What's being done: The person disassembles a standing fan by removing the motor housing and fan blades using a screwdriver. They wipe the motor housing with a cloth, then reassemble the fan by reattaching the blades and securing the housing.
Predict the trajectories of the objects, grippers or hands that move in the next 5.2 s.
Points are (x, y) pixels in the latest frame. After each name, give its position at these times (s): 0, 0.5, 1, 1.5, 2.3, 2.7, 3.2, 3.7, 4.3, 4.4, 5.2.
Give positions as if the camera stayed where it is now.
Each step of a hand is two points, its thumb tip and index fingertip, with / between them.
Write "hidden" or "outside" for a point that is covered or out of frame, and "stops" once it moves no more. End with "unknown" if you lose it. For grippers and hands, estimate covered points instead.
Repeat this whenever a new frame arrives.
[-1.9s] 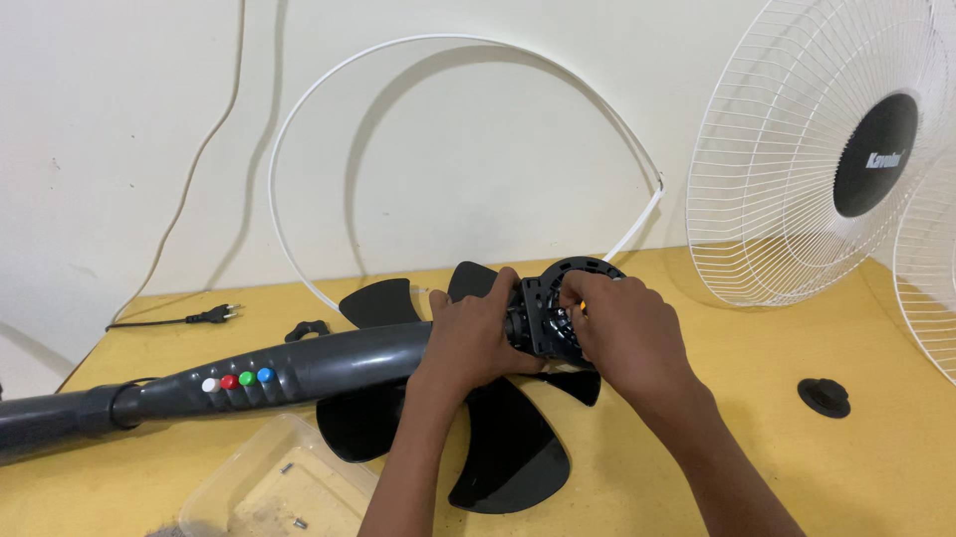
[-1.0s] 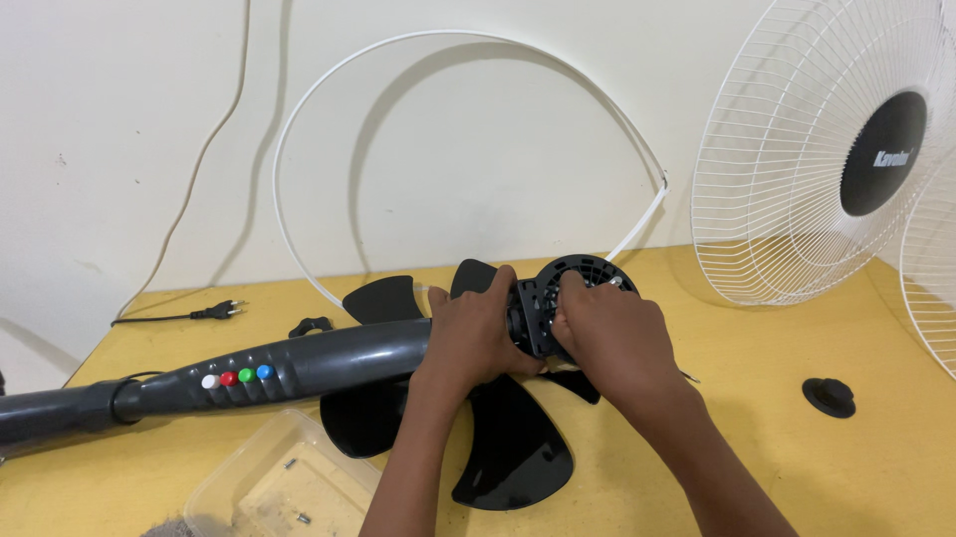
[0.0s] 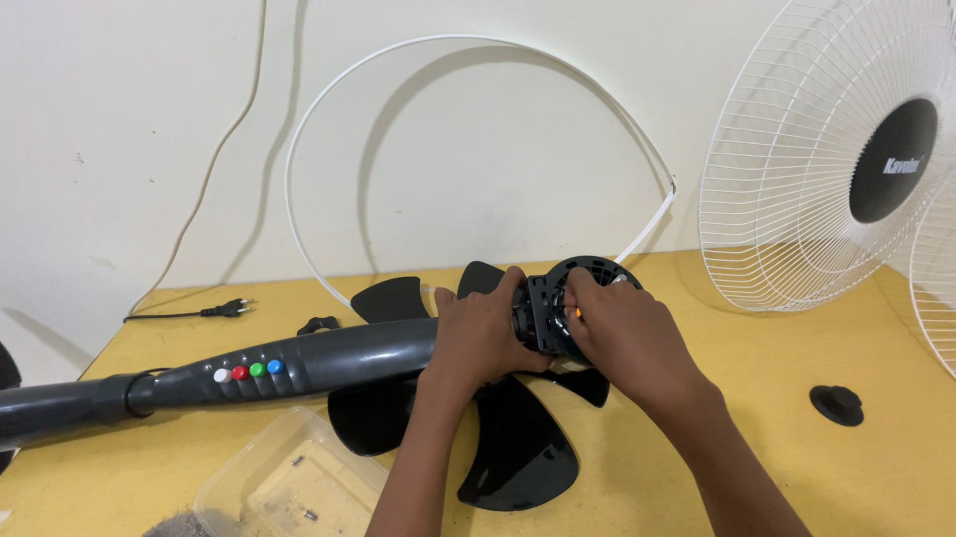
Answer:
orange and black screwdriver: (577, 313) (563, 312) hidden hidden (671, 267) (637, 278) (634, 278) (635, 279) (617, 280) stops
left hand: (544, 372)/(522, 290) (559, 370)/(519, 287) (561, 368)/(533, 283) (559, 370)/(530, 282) (550, 364)/(520, 280) (548, 362)/(517, 275) (551, 363)/(517, 279) (549, 362)/(516, 275) (551, 359)/(519, 274) (551, 356)/(517, 272) (551, 357)/(510, 269)
right hand: (573, 309)/(583, 304) (537, 318)/(556, 309) (332, 462)/(343, 448) (290, 443)/(303, 443) (652, 274)/(655, 237) (639, 279)/(638, 245) (638, 280)/(635, 246) (637, 282)/(630, 243) (600, 284)/(597, 246) (607, 279)/(599, 244) (614, 275)/(610, 240)

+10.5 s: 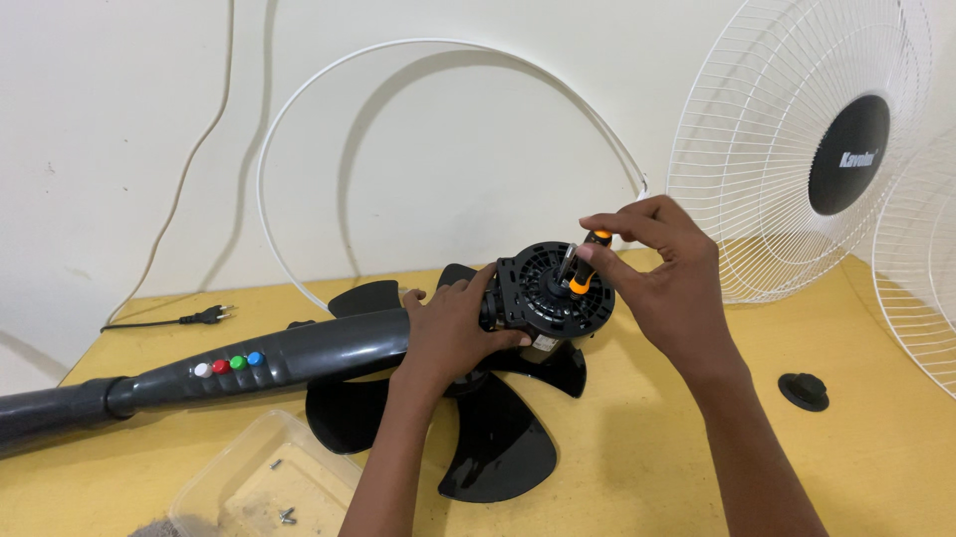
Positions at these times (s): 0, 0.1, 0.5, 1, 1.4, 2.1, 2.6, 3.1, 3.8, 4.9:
orange and black screwdriver: (589, 263) (584, 263) (596, 264) (589, 261) (596, 263) (614, 274) hidden hidden hidden (418, 369)
small metal screw: hidden hidden hidden hidden hidden hidden (567, 312) (568, 316) hidden (392, 384)
left hand: (531, 349)/(493, 269) (531, 348)/(493, 268) (532, 348)/(494, 268) (530, 351)/(493, 270) (531, 350)/(491, 290) (528, 340)/(485, 282) (473, 341)/(489, 268) (471, 334)/(490, 253) (476, 336)/(492, 255) (496, 324)/(495, 262)
right hand: (580, 256)/(584, 221) (589, 252)/(581, 220) (600, 249)/(591, 231) (595, 250)/(583, 217) (588, 257)/(599, 236) (578, 293)/(579, 286) (575, 317)/(577, 317) (574, 321)/(575, 312) (576, 325)/(584, 319) (405, 386)/(395, 364)

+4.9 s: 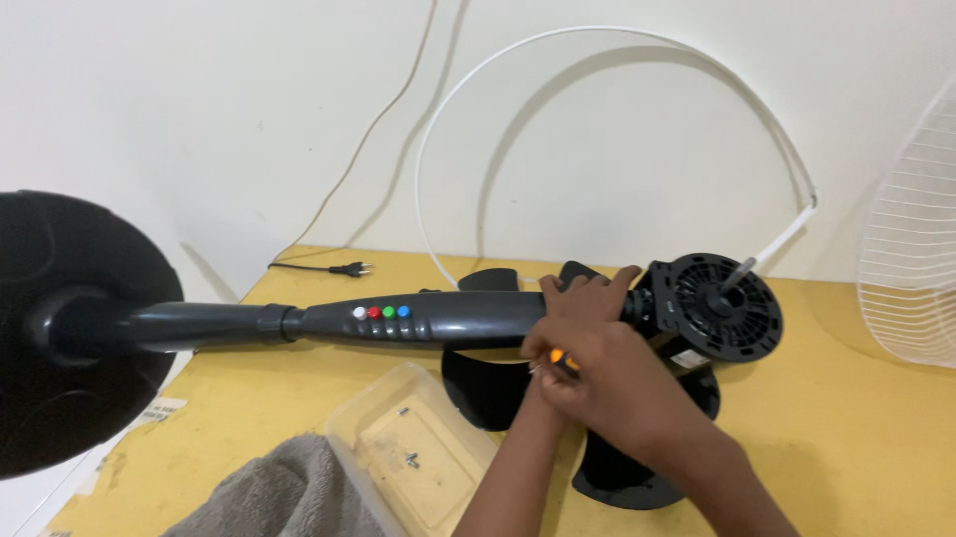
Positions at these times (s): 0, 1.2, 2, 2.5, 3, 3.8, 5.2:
orange and black screwdriver: (562, 361) (534, 312) (804, 490) (792, 469) (761, 475) stops
left hand: (622, 330)/(632, 267) (652, 304)/(640, 286) (630, 335)/(632, 297) (629, 331)/(615, 294) (635, 330)/(619, 296) (633, 341)/(623, 299) (632, 331)/(619, 308)
right hand: (546, 375)/(539, 351) (516, 323)/(529, 281) (759, 443)/(769, 431) (781, 427)/(778, 411) (760, 417)/(769, 384) (716, 389)/(775, 276) (495, 415)/(502, 396)

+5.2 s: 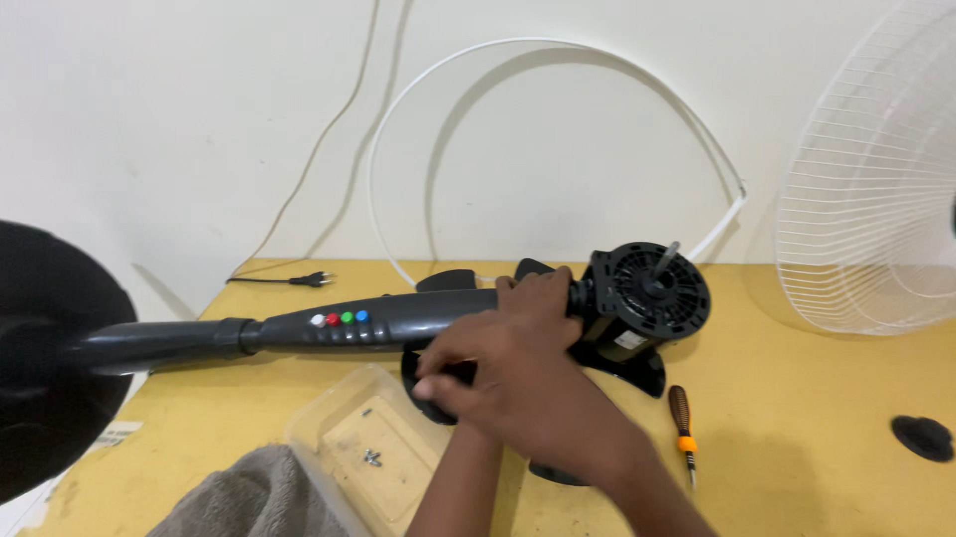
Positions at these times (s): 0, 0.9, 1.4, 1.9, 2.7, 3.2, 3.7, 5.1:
grey fluffy cloth: (251, 500) outside (138, 508) (321, 268) outside (708, 343) (702, 344) (715, 364)
black standing fan body with motor: (415, 318) (419, 310) (424, 312) (603, 293) (416, 319) stops
clear plastic container: (370, 450) (340, 415) (329, 414) stops
right hand: (424, 392)/(433, 375) (161, 427)/(167, 417) (167, 354)/(116, 415) (464, 150)/(406, 142) outside (722, 260)/(716, 260) (700, 310)/(707, 267) (689, 287)/(687, 260)

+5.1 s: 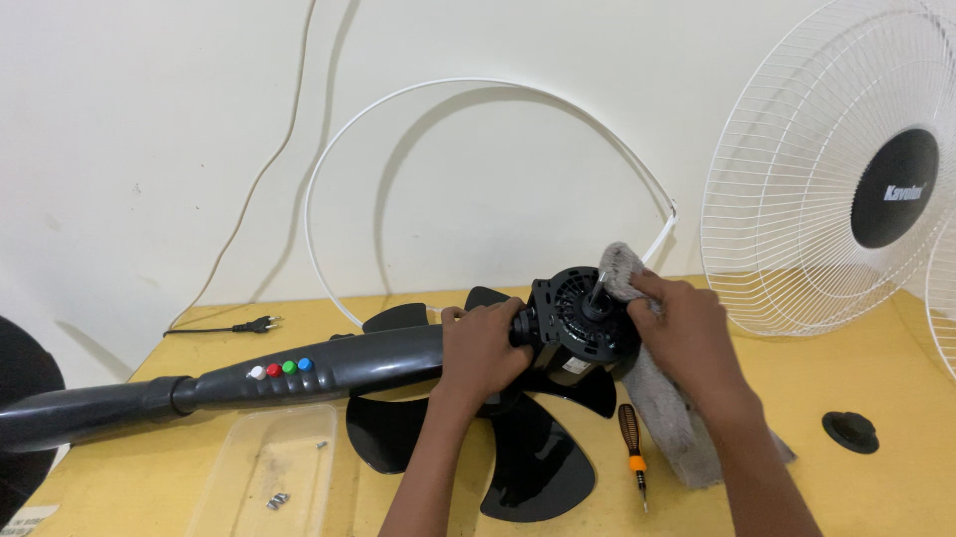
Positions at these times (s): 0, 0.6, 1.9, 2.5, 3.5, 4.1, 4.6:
grey fluffy cloth: (665, 380) (678, 393) (630, 445) (583, 419) (586, 400) (576, 405) (617, 398)
left hand: (524, 349)/(520, 309) (525, 346)/(523, 306) (524, 345)/(521, 311) (513, 347)/(514, 317) (518, 322)/(519, 297) (513, 350)/(519, 314) (513, 351)/(518, 313)
right hand: (635, 305)/(632, 279) (652, 326)/(661, 305) (577, 359)/(562, 325) (567, 313)/(558, 269) (551, 334)/(536, 281) (577, 334)/(556, 298) (618, 326)/(602, 256)

